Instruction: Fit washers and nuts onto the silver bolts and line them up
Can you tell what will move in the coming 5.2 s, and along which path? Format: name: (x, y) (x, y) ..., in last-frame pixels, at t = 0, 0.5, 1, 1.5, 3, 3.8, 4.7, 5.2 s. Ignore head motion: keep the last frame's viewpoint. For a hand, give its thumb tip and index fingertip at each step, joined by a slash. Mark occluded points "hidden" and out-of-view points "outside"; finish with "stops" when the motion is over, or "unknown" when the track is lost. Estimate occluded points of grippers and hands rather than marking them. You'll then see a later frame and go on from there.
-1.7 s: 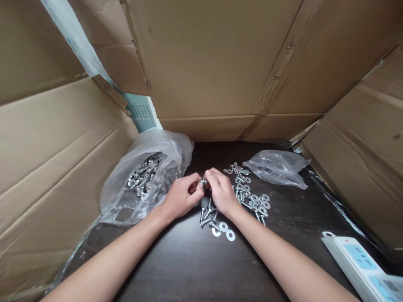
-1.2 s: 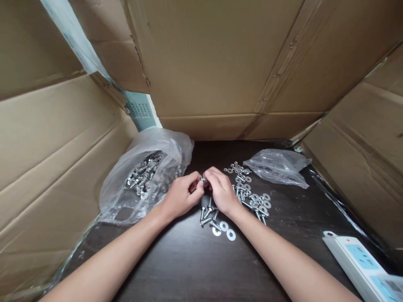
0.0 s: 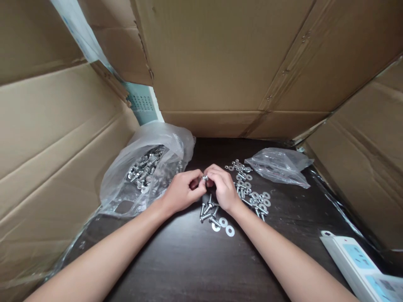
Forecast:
right hand: (208, 173)/(211, 187) (206, 171)/(209, 186) (205, 173)/(207, 186) (206, 175)/(209, 188) (206, 178)/(209, 184) (203, 173)/(203, 185) stops

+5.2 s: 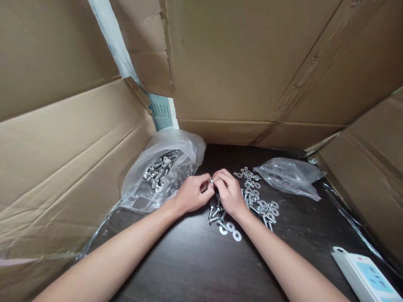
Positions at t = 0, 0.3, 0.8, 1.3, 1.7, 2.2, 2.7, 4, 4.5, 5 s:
left hand: (212, 186)/(207, 192) (212, 187)/(206, 192) (213, 186)/(205, 193) (211, 179)/(205, 191) (212, 181)/(209, 189) (212, 183)/(214, 184) (216, 192)/(212, 191) (216, 195)/(218, 191) (216, 190)/(219, 189) (215, 188)/(217, 186)
right hand: (215, 178)/(215, 187) (214, 177)/(214, 187) (219, 178)/(219, 187) (213, 180)/(217, 187) (214, 179)/(217, 187) (216, 178)/(218, 187) (214, 181)/(219, 192) (237, 160)/(235, 159) (241, 192)/(245, 191) (236, 192)/(232, 190)

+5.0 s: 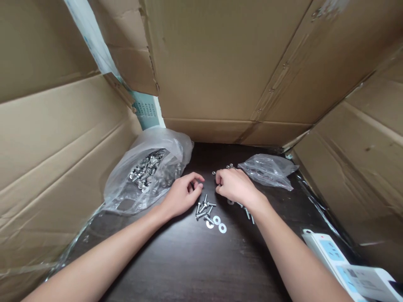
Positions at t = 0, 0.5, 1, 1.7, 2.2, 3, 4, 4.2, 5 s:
flat silver washer: hidden hidden hidden hidden hidden (218, 189) (210, 182) (201, 176) (199, 176)
left hand: (202, 185)/(204, 183) (202, 180)/(200, 174) (198, 181)/(200, 176) (197, 178)/(197, 170) (199, 179)/(198, 172) (200, 180)/(199, 174) (198, 178)/(195, 170) (196, 175)/(192, 168) (197, 176)/(194, 172)
right hand: (222, 187)/(218, 186) (203, 186)/(199, 184) (216, 170)/(212, 170) (208, 176)/(205, 177) (227, 178)/(223, 180) (224, 189)/(225, 187) (210, 182)/(211, 181) (202, 175)/(202, 175) (201, 176)/(196, 175)

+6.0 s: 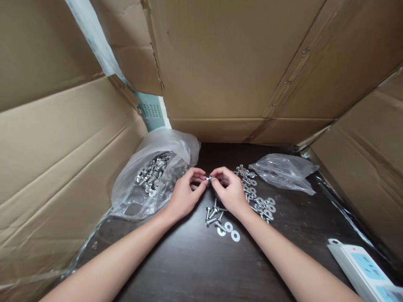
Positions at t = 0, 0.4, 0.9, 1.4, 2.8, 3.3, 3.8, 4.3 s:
left hand: (208, 181)/(206, 176) (208, 182)/(205, 174) (213, 181)/(213, 178) (211, 184)/(203, 182) (207, 179)/(206, 182) stops
right hand: (212, 178)/(211, 178) (211, 182)/(211, 181) (212, 181)/(210, 183) (230, 170)/(226, 170) (208, 182)/(209, 178) (208, 180)/(204, 178) (208, 175)/(217, 187) (214, 179)/(220, 195)

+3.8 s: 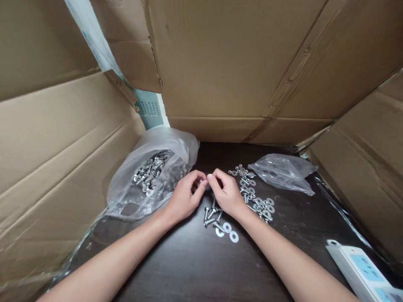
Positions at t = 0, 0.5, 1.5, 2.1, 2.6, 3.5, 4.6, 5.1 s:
right hand: (207, 175)/(215, 187) (213, 179)/(218, 195) (213, 183)/(215, 191) (210, 189)/(221, 197) (212, 186)/(213, 187) (210, 187)/(216, 195) (209, 182)/(212, 187) (211, 176)/(213, 185)

